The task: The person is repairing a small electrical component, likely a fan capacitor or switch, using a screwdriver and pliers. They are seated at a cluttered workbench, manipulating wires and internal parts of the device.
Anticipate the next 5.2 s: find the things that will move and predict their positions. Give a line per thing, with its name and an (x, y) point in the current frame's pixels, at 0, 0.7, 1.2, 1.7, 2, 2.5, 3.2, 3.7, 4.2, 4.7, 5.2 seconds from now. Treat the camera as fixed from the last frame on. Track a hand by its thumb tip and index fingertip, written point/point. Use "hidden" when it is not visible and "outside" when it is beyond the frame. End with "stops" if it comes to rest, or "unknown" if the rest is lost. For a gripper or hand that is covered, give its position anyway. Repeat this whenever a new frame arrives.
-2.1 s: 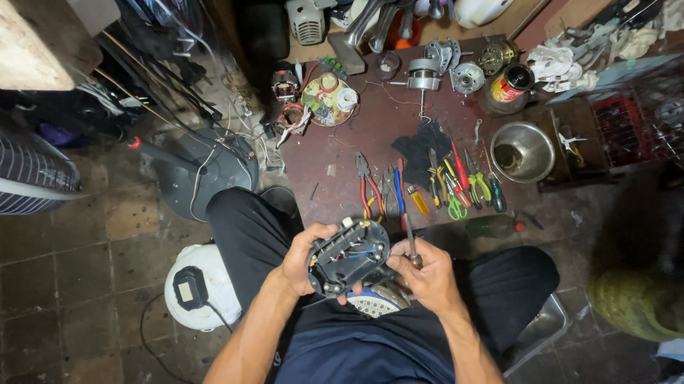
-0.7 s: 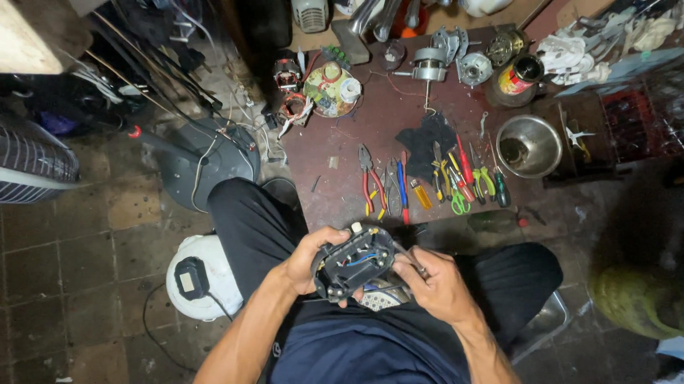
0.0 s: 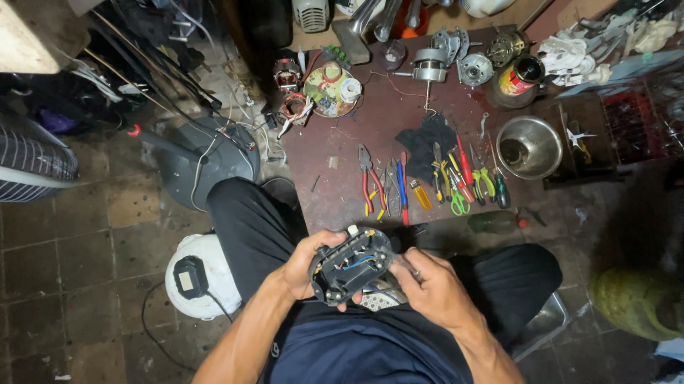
black plastic switch housing with wires: (352, 265) (355, 267) (355, 265) (359, 265) (357, 266) (361, 248) (365, 236) (365, 240) (369, 232) (365, 228) (358, 224)
red-handled screwdriver: (413, 271) (423, 261) (422, 259) (383, 262) (398, 259) (406, 248) (417, 245) (410, 255) (412, 244) (406, 241) (414, 240)
left hand: (344, 238)/(378, 261) (346, 240)/(380, 260) (349, 235)/(379, 264) (361, 227)/(384, 262) (354, 231)/(383, 265) (325, 213)/(378, 235) (380, 260)/(368, 247) (385, 259)/(369, 241) (394, 270)/(369, 233) (387, 265)/(367, 224) (381, 267)/(371, 232)
right hand: (395, 265)/(413, 279) (393, 271)/(397, 269) (386, 278)/(401, 274) (373, 269)/(378, 251) (382, 269)/(377, 266) (383, 249)/(387, 250) (393, 247)/(394, 250) (386, 257)/(388, 256) (388, 245)/(389, 244) (380, 240)/(383, 242) (387, 243)/(388, 232)

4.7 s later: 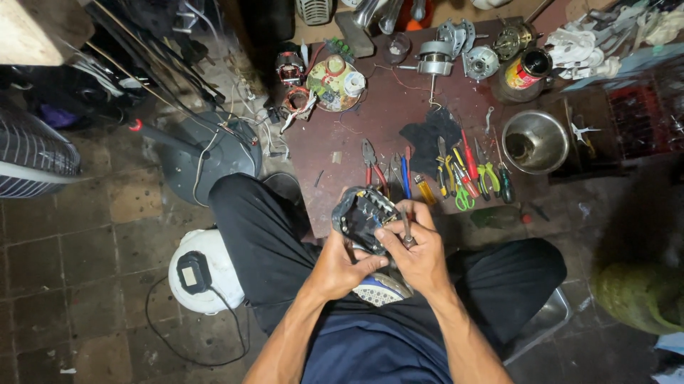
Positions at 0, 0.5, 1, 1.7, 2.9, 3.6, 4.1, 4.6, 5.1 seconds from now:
black plastic switch housing with wires: (366, 220) (358, 216) (351, 218) (355, 221) (364, 234) (357, 228) (353, 231) (337, 234) (337, 236)
red-handled screwdriver: (407, 233) (415, 231) (408, 266) (407, 265) (420, 280) (409, 279) (408, 293) (392, 288) (385, 287)
left hand: (388, 257)/(367, 215) (381, 259)/(371, 224) (374, 255)/(331, 187) (378, 261)/(341, 187) (382, 272)/(366, 205) (353, 250)/(367, 205) (335, 242)/(362, 208) (317, 255)/(346, 205) (317, 263)/(346, 206)
right hand: (381, 232)/(384, 234) (387, 235)/(389, 224) (422, 292)/(411, 260) (424, 293)/(410, 261) (425, 295)/(434, 285) (412, 293)/(407, 272) (398, 283)/(393, 298) (392, 299)/(389, 281) (386, 304)/(390, 283)

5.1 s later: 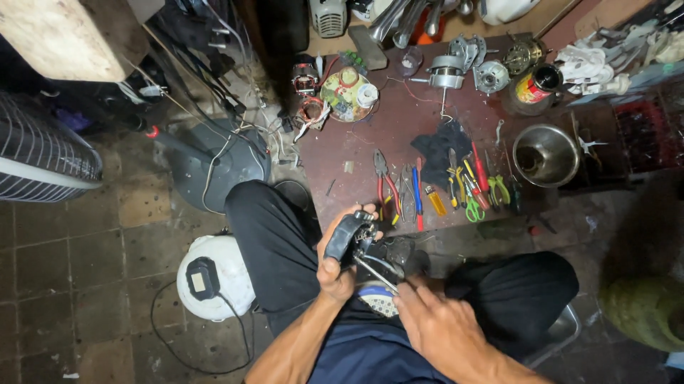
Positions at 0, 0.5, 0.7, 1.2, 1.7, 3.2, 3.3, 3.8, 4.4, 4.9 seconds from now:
black plastic switch housing with wires: (351, 237) (342, 237) (336, 238) (338, 241) (346, 242) (355, 237) (356, 240) (360, 235) (367, 235) (376, 229)
red-handled screwdriver: (394, 290) (396, 296) (408, 297) (408, 298) (403, 295) (409, 292) (409, 292) (410, 287) (406, 287) (404, 277)
left hand: (331, 263)/(359, 208) (312, 261)/(349, 208) (303, 262)/(343, 206) (305, 269)/(348, 210) (319, 271)/(359, 211) (335, 261)/(367, 211) (338, 265)/(369, 213) (340, 258)/(373, 208) (347, 264)/(380, 211) (367, 245)/(389, 204)
right hand: (396, 307)/(400, 286) (392, 311)/(396, 304) (404, 307)/(404, 295) (403, 307)/(404, 297) (399, 304)/(399, 293) (403, 303)/(414, 289) (403, 301)/(415, 282) (407, 298)/(415, 279) (404, 297)/(413, 284) (406, 286)/(418, 289)

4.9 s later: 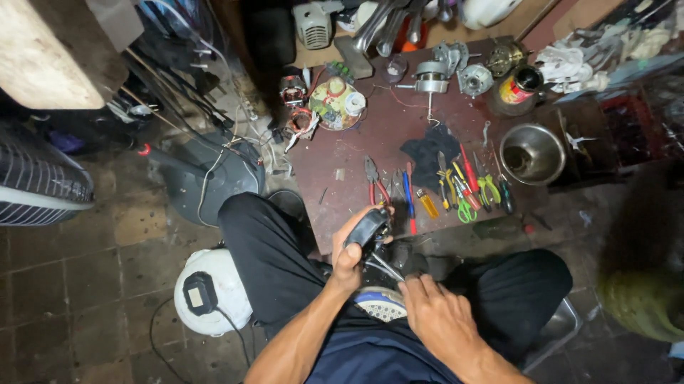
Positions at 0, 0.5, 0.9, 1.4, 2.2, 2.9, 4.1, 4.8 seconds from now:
black plastic switch housing with wires: (368, 231) (370, 229) (380, 232) (376, 232) (356, 231) (355, 226) (341, 213) (352, 211)
red-handled screwdriver: (399, 278) (416, 300) (395, 270) (420, 297) (409, 175) (433, 183) stops
orange lighter: (427, 205) (427, 205) (427, 205) (427, 205) (427, 205) (427, 205) (416, 203) (401, 237)
left hand: (358, 248)/(380, 207) (351, 230)/(383, 209) (369, 243)/(384, 213) (363, 240)/(382, 216) (320, 203)/(361, 210) (322, 206)/(339, 218) (356, 223)/(334, 208) (369, 223)/(342, 201)
right hand: (401, 287)/(413, 291) (392, 282)/(397, 294) (398, 277)/(406, 282) (391, 266)/(402, 285) (409, 182)/(410, 178) (369, 230)/(371, 225) (417, 208)/(420, 194) (398, 240)/(396, 216)

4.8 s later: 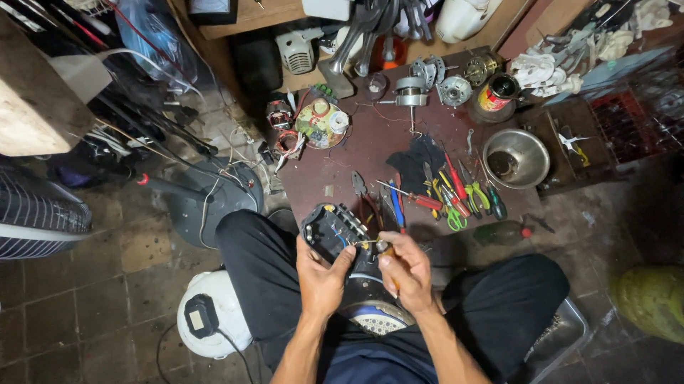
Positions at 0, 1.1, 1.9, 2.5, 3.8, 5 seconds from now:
orange lighter: (387, 256) (386, 262) (388, 262) (387, 262) (387, 261) (429, 223)
left hand: (352, 246)/(325, 225) (358, 251)/(331, 229) (361, 252)/(332, 224) (361, 253)/(337, 231) (362, 252)/(338, 231) (348, 248)/(311, 228)
right hand: (383, 260)/(381, 236) (380, 264)/(384, 253) (382, 264)/(387, 253) (383, 264)/(387, 254) (383, 265)/(386, 253) (433, 195)/(442, 184)

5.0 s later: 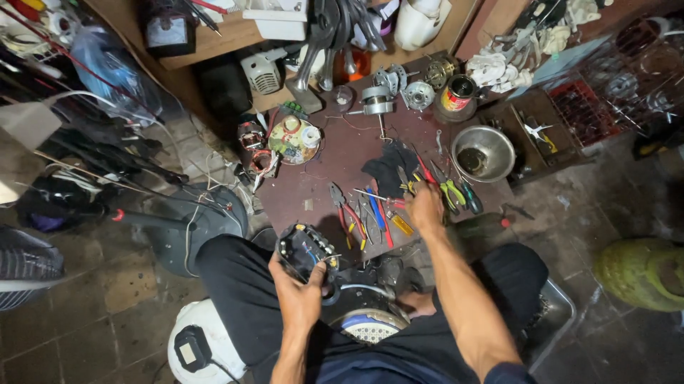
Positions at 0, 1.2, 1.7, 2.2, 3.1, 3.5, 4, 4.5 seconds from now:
black plastic switch housing with wires: (308, 254) (313, 242) (317, 243) (316, 249) (306, 242) (305, 243) (307, 248) (301, 252)
yellow-and-black needle-nose pliers: (407, 186) (361, 264) (364, 260) (402, 217) (392, 210) stops
left hand: (322, 264)/(284, 248) (326, 249)/(306, 252) (329, 252)/(312, 256) (329, 261)/(310, 254) (309, 262)/(305, 255) (312, 268)/(304, 272) (314, 275)/(308, 265) (309, 272)/(297, 252)
right hand: (405, 200)/(411, 188) (358, 274)/(366, 238) (359, 270)/(368, 243) (394, 234)/(411, 211) (333, 256)/(330, 253) (332, 261)/(343, 247) (332, 260)/(334, 264) (339, 272)/(327, 257)

